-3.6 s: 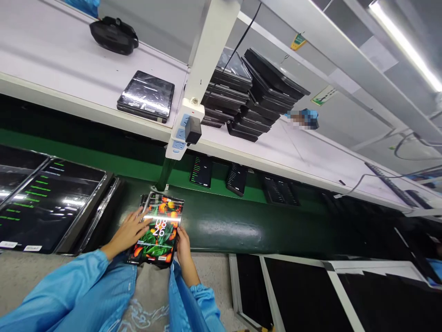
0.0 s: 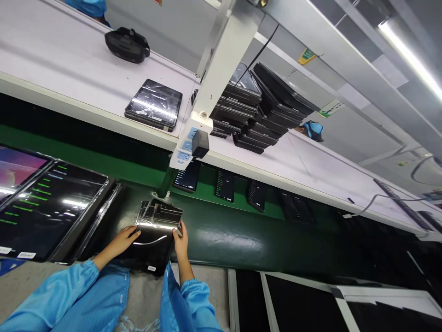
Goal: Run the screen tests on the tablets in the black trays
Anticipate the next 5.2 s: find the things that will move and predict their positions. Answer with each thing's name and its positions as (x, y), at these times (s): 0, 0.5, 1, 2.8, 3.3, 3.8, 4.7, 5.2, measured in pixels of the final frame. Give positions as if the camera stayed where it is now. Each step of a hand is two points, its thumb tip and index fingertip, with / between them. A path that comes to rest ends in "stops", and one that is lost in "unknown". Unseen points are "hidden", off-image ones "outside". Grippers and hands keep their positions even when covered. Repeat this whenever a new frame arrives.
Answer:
black tablet in clear film: (155, 237) (150, 235) (160, 237) hidden hidden (154, 165) stops
black tablet in clear film: hidden hidden hidden (159, 233) (156, 231) (161, 229) (153, 238) (152, 241)
left hand: (139, 232)/(139, 228) (133, 239)/(135, 239) (146, 231)/(143, 237) (151, 225)/(160, 227) unknown
right hand: (174, 229)/(180, 221) (170, 240)/(169, 236) (177, 240)/(177, 234) unknown

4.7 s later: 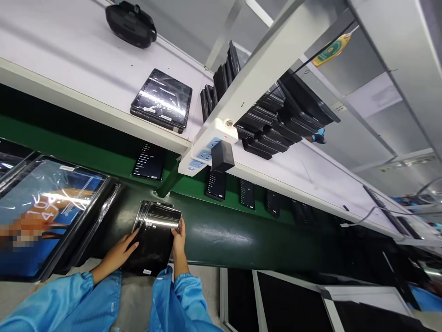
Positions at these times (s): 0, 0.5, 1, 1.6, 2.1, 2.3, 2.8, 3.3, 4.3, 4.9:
left hand: (136, 242)/(138, 230) (136, 243)/(136, 233) (136, 238)/(133, 239) (134, 241)/(132, 237) (133, 243)/(132, 238) (134, 241)/(133, 238) (132, 244)/(133, 239) (130, 249)/(131, 240) stops
right hand: (172, 229)/(181, 218) (171, 231)/(178, 219) (177, 227)/(174, 221) (166, 238)/(170, 227) (168, 239)/(171, 228) (171, 234)/(174, 225) (171, 224)/(176, 214) stops

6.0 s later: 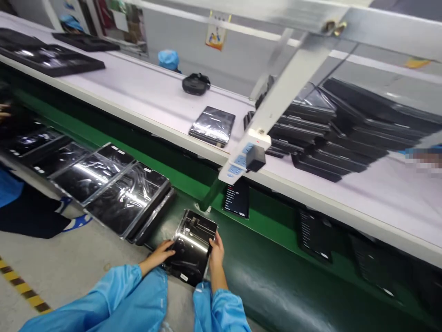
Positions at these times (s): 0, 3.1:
black tablet in clear film: (191, 247) (245, 258)
left hand: (175, 252)/(175, 243) (178, 249)/(170, 233)

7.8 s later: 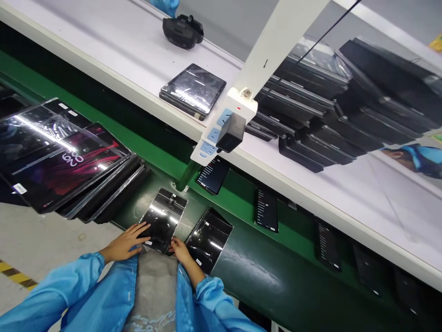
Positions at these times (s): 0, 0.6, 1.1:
left hand: (140, 247)/(150, 237) (146, 242)/(158, 237) (148, 227)/(149, 212)
right hand: (168, 239)/(169, 240) (172, 238)/(173, 235) (180, 215)/(184, 209)

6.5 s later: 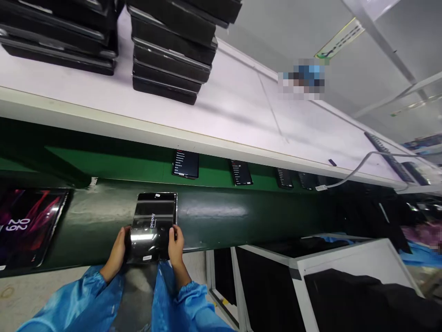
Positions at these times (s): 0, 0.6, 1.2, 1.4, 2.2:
black tablet in clear film: (152, 228) (155, 226) (155, 226) (156, 224) (124, 224)
right hand: (173, 228)/(172, 225) (177, 205)/(176, 201) stops

